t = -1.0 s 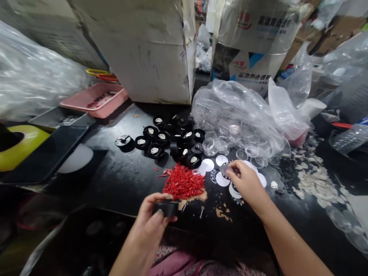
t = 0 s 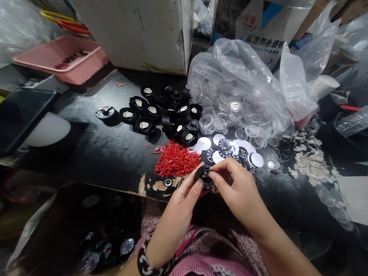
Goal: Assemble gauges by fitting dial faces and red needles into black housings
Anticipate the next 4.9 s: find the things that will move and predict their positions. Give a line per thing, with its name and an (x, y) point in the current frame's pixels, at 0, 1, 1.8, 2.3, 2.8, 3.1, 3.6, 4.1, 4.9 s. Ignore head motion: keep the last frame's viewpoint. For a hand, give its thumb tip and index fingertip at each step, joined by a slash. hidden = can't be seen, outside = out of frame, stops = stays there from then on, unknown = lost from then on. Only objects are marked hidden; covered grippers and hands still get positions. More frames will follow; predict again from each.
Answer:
black gauge housing: (204, 177) (174, 183) (191, 171) (191, 178) (194, 173) (194, 171) (195, 170) (200, 182) (201, 183)
black printed dial face: (208, 179) (176, 184) (193, 172) (195, 181) (198, 175) (197, 173) (196, 171) (202, 183) (203, 185)
red gauge needle: hidden hidden (195, 177) (195, 185) (199, 177) (198, 174) (196, 171) hidden hidden
clear plastic gauge cover: hidden hidden hidden hidden hidden hidden (231, 130) (202, 183) (203, 184)
left hand: (202, 179)/(204, 166) (177, 183)/(178, 174) (194, 176)/(193, 163) (194, 186)/(195, 178) (194, 180)/(196, 167) (194, 177)/(194, 167) (186, 171)/(192, 162) (205, 185)/(205, 166) (208, 186)/(210, 172)
right hand: (213, 170)/(211, 172) (198, 166)/(201, 169) (201, 177)/(199, 181) (201, 185)/(204, 195) (201, 176)/(199, 180) (202, 175)/(201, 179) (232, 134)/(229, 131) (204, 161)/(206, 175) (208, 160)/(209, 177)

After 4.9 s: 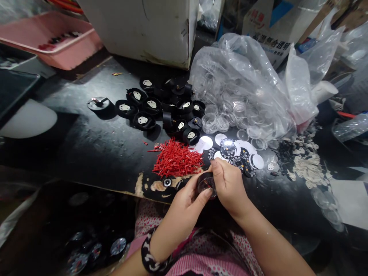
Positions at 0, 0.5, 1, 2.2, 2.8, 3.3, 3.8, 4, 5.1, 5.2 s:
black gauge housing: hidden hidden hidden (201, 140) (194, 137) (195, 186) (182, 187) (170, 192) (205, 184) (204, 185)
black printed dial face: hidden hidden hidden (217, 177) (215, 182) (215, 177) (214, 180) (208, 195) (206, 185) (205, 186)
left hand: (212, 187)/(213, 172) (217, 194)/(218, 179) (75, 207)/(82, 174) (198, 147)/(199, 132) (199, 146)/(198, 127) (191, 187)/(193, 178) (172, 179)/(183, 174) (158, 185)/(172, 177) (200, 187)/(201, 173) (199, 187)/(201, 173)
right hand: (214, 161)/(213, 178) (209, 167)/(217, 185) (212, 172)/(212, 183) (228, 174)/(226, 154) (220, 179)/(213, 171) (216, 187)/(213, 174) (218, 186)/(218, 174) (210, 207)/(211, 187) (213, 179)/(214, 179) (213, 180)/(216, 181)

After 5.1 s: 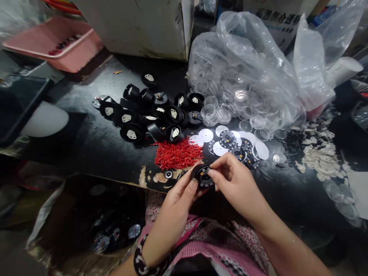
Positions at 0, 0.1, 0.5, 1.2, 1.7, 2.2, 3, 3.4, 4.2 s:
black gauge housing: (203, 176) (202, 176) (202, 176) (177, 178) (181, 173) (183, 172) (198, 173) (199, 168) (202, 166)
black printed dial face: (205, 177) (204, 178) (204, 179) (180, 177) (183, 173) (184, 172) (201, 177) (203, 170) (203, 167)
red gauge needle: hidden hidden hidden hidden (199, 165) (203, 172) (201, 179) (203, 171) (202, 166)
left hand: (197, 179)/(200, 165) (196, 178)/(200, 165) (205, 183)/(205, 168) (179, 177)/(181, 170) (181, 173)/(187, 166) (183, 170)/(186, 160) (200, 177)/(201, 167) (201, 175)/(201, 159) (193, 168)/(196, 159)
right hand: (210, 171)/(211, 170) (211, 172)/(214, 172) (207, 177)/(214, 174) (205, 164)/(206, 169) (202, 166)/(201, 169) (206, 172)/(209, 178) (209, 179)/(212, 191) (209, 173)/(205, 173) (258, 124)/(255, 121)

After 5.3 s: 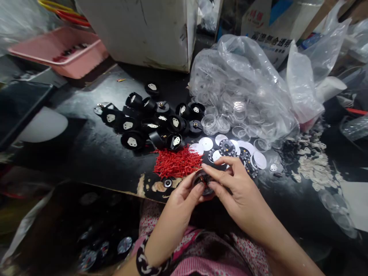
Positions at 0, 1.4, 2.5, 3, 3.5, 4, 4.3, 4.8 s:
black gauge housing: (133, 141) (120, 143) (186, 182) (197, 178) (184, 190) (170, 185) (170, 186) (175, 187)
black printed dial face: hidden (228, 148) (209, 172) (199, 179) (184, 191) (171, 186) (171, 187) (175, 188)
left hand: (203, 182)/(206, 168) (127, 144)/(115, 137) (171, 174)/(186, 167) (193, 184)/(194, 169) (187, 194)/(186, 180) (167, 183)/(171, 174) (169, 185)/(172, 175) (171, 186)/(173, 176)
right hand: (213, 184)/(200, 168) (223, 157)/(224, 148) (214, 170)/(210, 158) (205, 172)/(208, 173) (204, 181)/(200, 181) (201, 173)/(202, 178) (200, 173)/(200, 176) (208, 175)/(206, 175)

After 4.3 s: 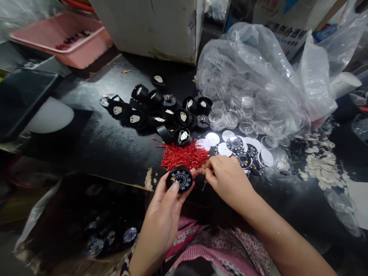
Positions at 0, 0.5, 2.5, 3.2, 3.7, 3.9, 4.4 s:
black gauge housing: (179, 179) (183, 181) (197, 172) (202, 177) (205, 172) (208, 173) (211, 171)
black printed dial face: (181, 180) (184, 181) (197, 172) (205, 181) (208, 174) (209, 173) (212, 171)
red gauge needle: (204, 169) (208, 169) (200, 180) (206, 185) (209, 176) (210, 174) (211, 172)
left hand: (179, 178)/(181, 169) (181, 179)/(181, 170) (195, 175)/(192, 159) (206, 184)/(207, 172) (204, 181)/(203, 164) (202, 173)/(207, 166) (204, 172)/(207, 161)
right hand: (207, 168)/(207, 171) (216, 171)/(213, 170) (210, 181)/(208, 186) (214, 185)/(216, 196) (212, 176)/(210, 180) (215, 173)/(214, 178) (252, 129)/(244, 126)

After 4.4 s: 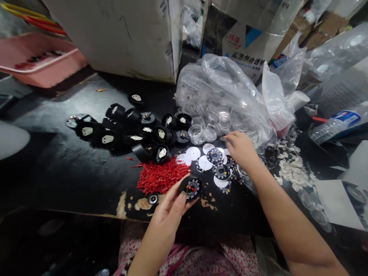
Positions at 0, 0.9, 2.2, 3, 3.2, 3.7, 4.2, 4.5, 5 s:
black gauge housing: (191, 188) (186, 197) hidden hidden hidden hidden hidden hidden hidden
black printed dial face: (191, 188) (187, 199) hidden hidden hidden hidden hidden hidden hidden
clear plastic gauge cover: (227, 140) (187, 197) hidden hidden hidden hidden hidden hidden hidden
black gauge housing: (141, 153) (141, 153) (141, 153) (146, 189) (178, 187) (189, 189) (176, 207) (160, 196) (176, 192)
black printed dial face: hidden hidden (211, 158) (216, 157) (195, 179) (188, 193) (173, 210) (155, 199) (170, 196)
left hand: (183, 190)/(187, 178) (195, 200)/(192, 176) (87, 243)/(84, 215) (139, 183)/(147, 175) (163, 180)/(180, 176) (184, 193)/(187, 177) (180, 210)/(180, 195) (155, 197)/(159, 185) (170, 195)/(172, 181)
right hand: (230, 141)/(223, 138) (192, 188)/(184, 187) (167, 196)/(175, 211) (217, 155)/(217, 151) (207, 170)/(204, 168) (195, 181)/(199, 184) (193, 198)/(187, 196) (186, 177)/(188, 178) (190, 184)/(187, 184)

